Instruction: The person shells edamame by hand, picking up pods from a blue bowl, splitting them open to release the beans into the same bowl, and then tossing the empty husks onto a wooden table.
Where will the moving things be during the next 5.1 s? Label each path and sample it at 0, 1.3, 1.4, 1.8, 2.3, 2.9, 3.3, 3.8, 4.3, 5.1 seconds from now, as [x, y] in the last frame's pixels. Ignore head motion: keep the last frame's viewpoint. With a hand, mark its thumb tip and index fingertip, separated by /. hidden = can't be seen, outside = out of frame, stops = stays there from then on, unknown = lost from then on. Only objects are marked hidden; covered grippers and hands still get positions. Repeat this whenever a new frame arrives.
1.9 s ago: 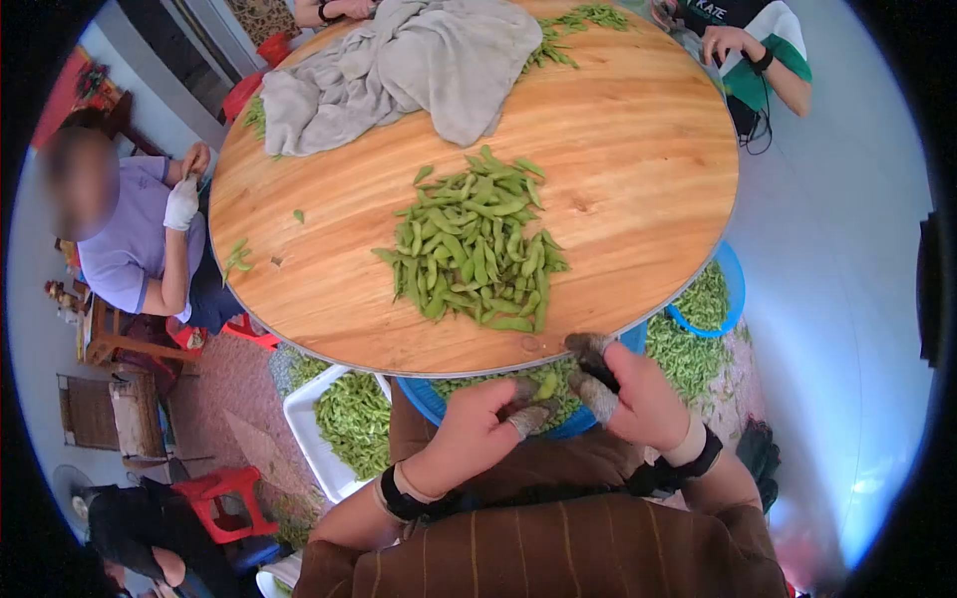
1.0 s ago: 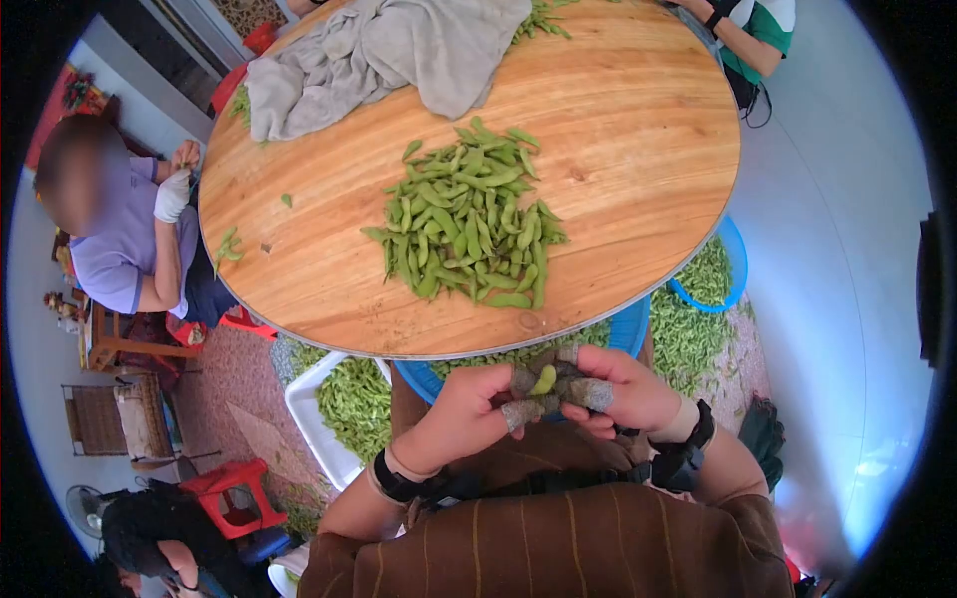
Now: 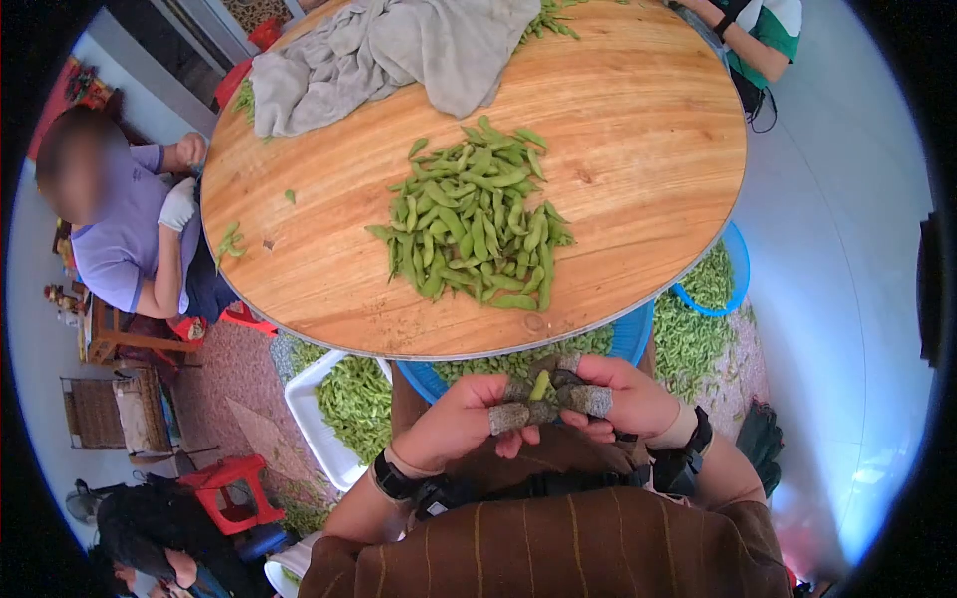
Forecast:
green edamame pod: [540, 386] [544, 384] [542, 383] [541, 380] [548, 391] [544, 397] [543, 409] [552, 400] hidden hidden
green edamame pod: [513, 302] [513, 302] [513, 302] [513, 302] [513, 302] [513, 302] [513, 302] [513, 302] [501, 287] [538, 357]
small black shelling knife: [568, 380] [570, 389] [569, 389] [572, 394] [578, 376] [576, 371] [569, 378] [579, 374] [657, 369] [581, 370]
left hand: [530, 410]/[544, 408] [545, 403]/[552, 393] [541, 404]/[540, 396] [530, 409]/[532, 421] [543, 415]/[549, 414] [531, 396]/[538, 400] [542, 403]/[549, 385] [519, 381]/[523, 362] [503, 350]/[507, 328] [523, 383]/[535, 363]
right hand: [570, 394]/[553, 393] [568, 404]/[551, 404] [564, 408]/[547, 407] [575, 406]/[555, 400] [558, 391]/[559, 397] [557, 386]/[558, 391] [561, 398]/[554, 402] [567, 386]/[561, 391] [661, 380]/[668, 368] [574, 388]/[567, 383]

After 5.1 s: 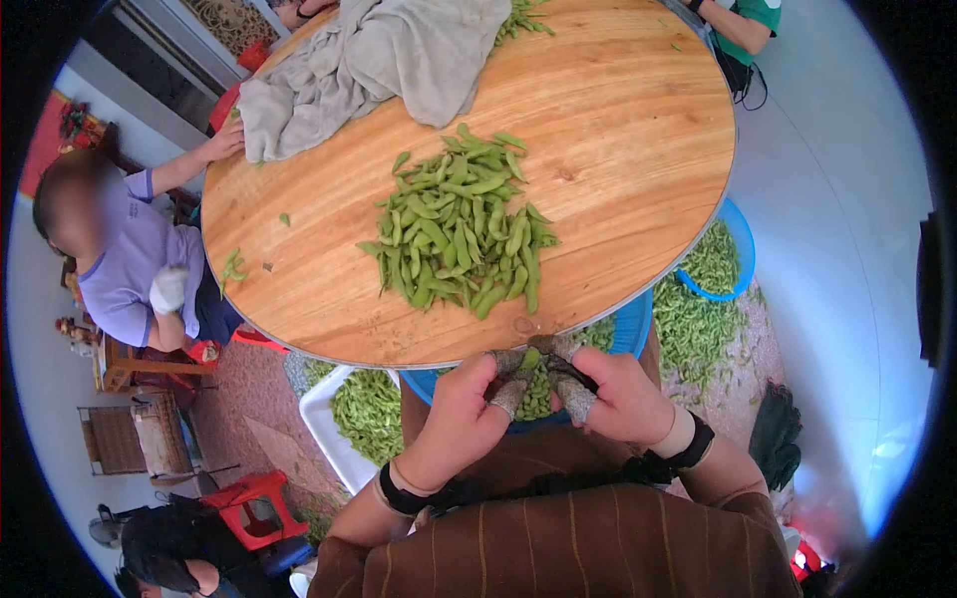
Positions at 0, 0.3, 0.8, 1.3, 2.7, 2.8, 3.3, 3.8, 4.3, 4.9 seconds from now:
green edamame pod: [529, 359] [541, 373] [536, 369] [543, 386] [540, 383] [544, 397] [533, 406] hidden hidden hidden
small black shelling knife: [570, 371] [569, 368] [562, 371] [576, 379] [573, 375] [586, 382] [570, 388] [560, 285] [580, 410] [568, 380]
left hand: [515, 385]/[525, 365] [527, 396]/[529, 376] [503, 395]/[508, 388] [528, 403]/[541, 407] [522, 405]/[527, 419] [523, 401]/[525, 413] [506, 430]/[513, 439] [390, 453]/[380, 446] [527, 422]/[545, 399] [529, 400]/[535, 381]
right hand: [564, 389]/[557, 384] [571, 385]/[552, 387] [568, 394]/[556, 395] [573, 398]/[562, 397] [559, 398]/[550, 393] [560, 390]/[565, 372] [567, 393]/[575, 382] [542, 302]/[561, 277] [554, 423]/[547, 411] [559, 401]/[553, 394]

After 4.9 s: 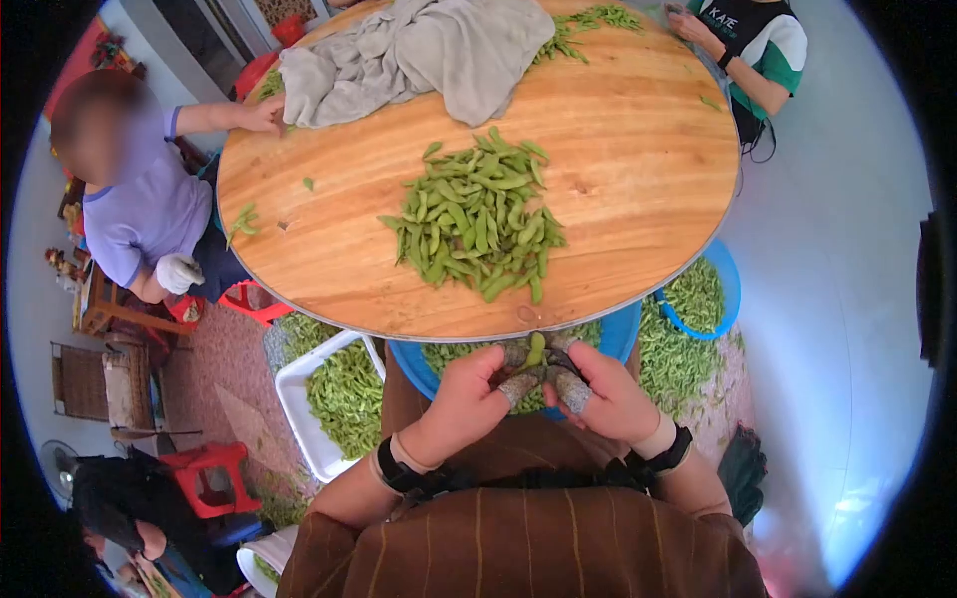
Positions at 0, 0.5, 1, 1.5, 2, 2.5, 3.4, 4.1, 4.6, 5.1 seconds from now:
green edamame pod: [535, 350] [538, 352] [534, 358] [532, 374] [520, 396] [524, 409] [512, 380] [352, 392] hidden hidden
green edamame pod: [535, 287] [535, 287] [535, 287] [535, 287] [535, 287] [535, 287] [535, 287] [535, 287] [564, 299] [519, 338]
small black shelling knife: [565, 363] [563, 354] [555, 364] [561, 370] [549, 380] [548, 397] [539, 371] [565, 326] [593, 311] [568, 345]
left hand: [524, 381]/[532, 364] [520, 379]/[522, 354] [511, 377]/[509, 368] [517, 406]/[521, 406] [505, 403]/[505, 412] [509, 426]/[519, 441] [502, 379]/[512, 373] [364, 393]/[367, 378] [463, 371]/[480, 347] [499, 359]/[508, 361]
right hand: [555, 382]/[549, 375] [559, 369]/[543, 362] [555, 372]/[539, 366] [542, 389]/[552, 362] [537, 392]/[554, 373] [535, 422]/[544, 397] [527, 387]/[530, 372] [544, 341]/[553, 314] [577, 320]/[580, 296] [550, 365]/[557, 336]

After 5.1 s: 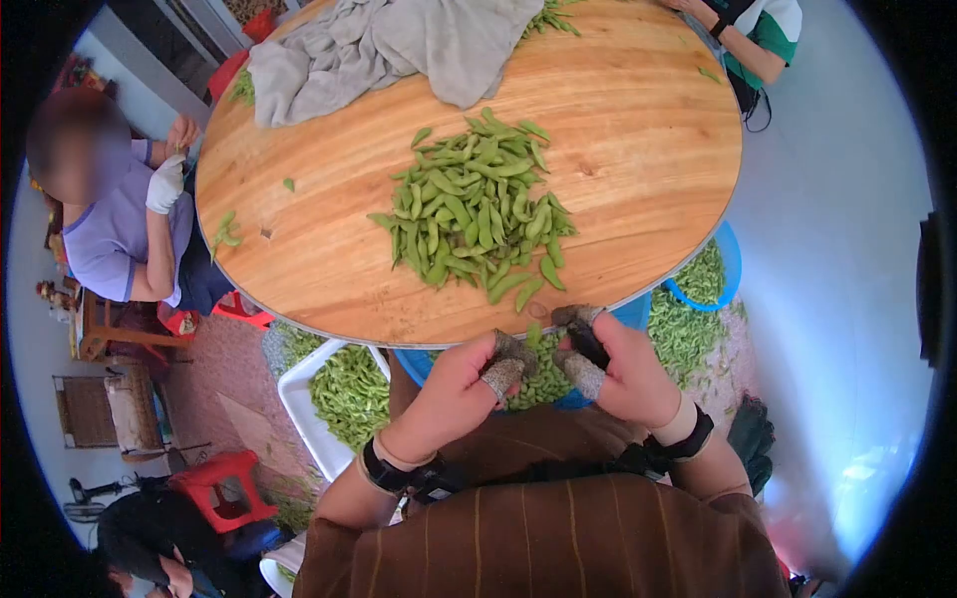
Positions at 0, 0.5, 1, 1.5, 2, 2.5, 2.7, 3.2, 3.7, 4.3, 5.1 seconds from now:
green edamame pod: [532, 338] [544, 340] [552, 360] [539, 356] [550, 402] [531, 391] [538, 404] [533, 393] [534, 403] hidden hidden
green edamame pod: [528, 295] [528, 295] [528, 295] [528, 295] [528, 295] [528, 295] [528, 295] [528, 295] [528, 295] [517, 295] [524, 340]
small black shelling knife: [588, 345] [578, 353] [578, 362] [573, 368] [576, 395] [556, 386] [568, 392] [564, 378] [565, 383] [528, 288] [566, 354]
left hand: [514, 364]/[524, 365] [510, 378]/[526, 352] [533, 401]/[538, 383] [527, 389]/[525, 386] [530, 418]/[535, 426] [516, 411]/[519, 419] [527, 421]/[534, 428] [521, 404]/[515, 398] [527, 418]/[534, 418] [395, 407]/[389, 402] [514, 367]/[527, 351]
right hand: [569, 367]/[575, 336] [572, 383]/[557, 358] [580, 376]/[564, 381] [573, 382]/[558, 379] [572, 423]/[580, 394] [555, 397]/[554, 375] [562, 412]/[560, 390] [560, 384]/[571, 368] [549, 410]/[560, 382] [534, 314]/[549, 298] [554, 378]/[556, 335]

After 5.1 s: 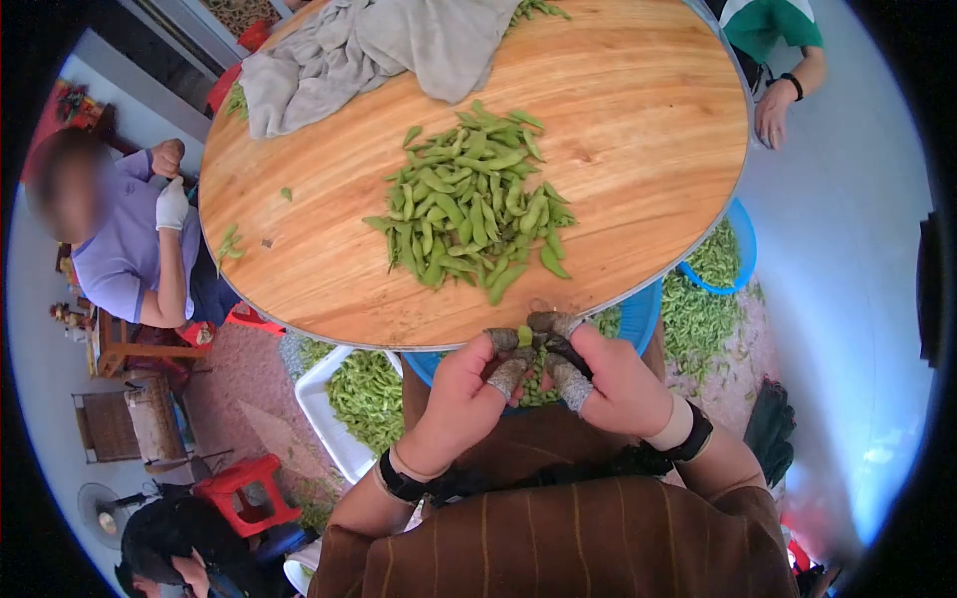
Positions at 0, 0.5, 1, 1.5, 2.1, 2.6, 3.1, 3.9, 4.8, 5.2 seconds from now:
green edamame pod: [525, 338] [536, 341] [541, 353] [533, 373] [518, 370] [520, 400] hidden hidden hidden hidden
green edamame pod: [553, 263] [553, 263] [553, 263] [553, 263] [553, 263] [553, 263] [565, 249] [546, 341] [551, 363] [512, 383]
small black shelling knife: [567, 353] [576, 352] [568, 354] [568, 376] [570, 364] [571, 383] [567, 272] [594, 352] [592, 373] [593, 312]
left hand: [514, 367]/[527, 350] [517, 371]/[525, 356] [540, 389]/[540, 382] [528, 398]/[524, 402] [507, 398]/[507, 405] [507, 425]/[525, 427] [453, 400]/[450, 385] [531, 369]/[547, 348] [525, 356]/[552, 362] [502, 364]/[515, 372]
right hand: [555, 378]/[555, 333] [578, 383]/[553, 359] [565, 374]/[542, 373] [570, 389]/[553, 390] [571, 386]/[583, 361] [556, 418]/[560, 401] [576, 295]/[582, 274] [586, 382]/[583, 351] [582, 388]/[563, 358] [586, 332]/[585, 301]

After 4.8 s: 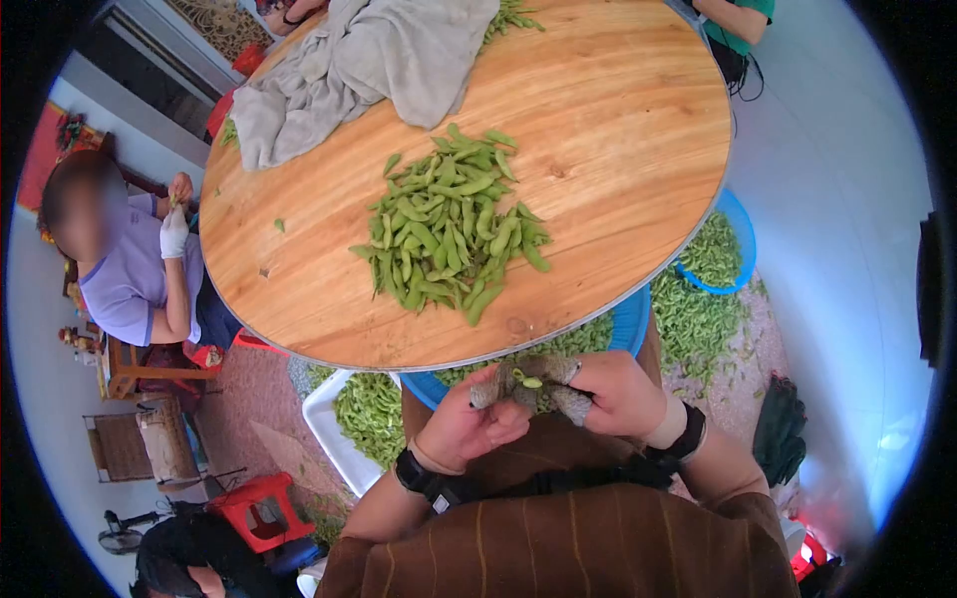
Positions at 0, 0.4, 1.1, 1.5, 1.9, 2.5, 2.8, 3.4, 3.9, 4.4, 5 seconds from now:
green edamame pod: [528, 380] [492, 400] hidden hidden hidden hidden hidden hidden hidden hidden hidden
green edamame pod: [535, 257] [535, 257] [535, 264] [547, 327] [546, 335] [539, 337] [545, 359] [535, 358] [534, 383] [386, 405] hidden
small black shelling knife: [568, 389] [566, 329] [542, 261] [588, 296] [600, 318] [576, 347] [576, 356] [583, 357] [549, 366] [563, 244] [600, 294]
left hand: [499, 375]/[526, 380] [480, 383]/[495, 390] [330, 412]/[321, 407] [475, 363]/[484, 334] [523, 366]/[536, 348] [517, 366]/[526, 342] [529, 378]/[536, 371] [513, 377]/[528, 379] [504, 407]/[529, 396] [378, 420]/[382, 396] [501, 365]/[507, 352]
right hand: [559, 404]/[538, 376] [561, 349]/[557, 318] [549, 279]/[553, 258] [565, 325]/[567, 325] [569, 350]/[563, 319] [576, 368]/[545, 338] [581, 371]/[556, 373] [571, 381]/[566, 378] [551, 391]/[563, 363] [555, 259]/[568, 247] [577, 320]/[583, 306]

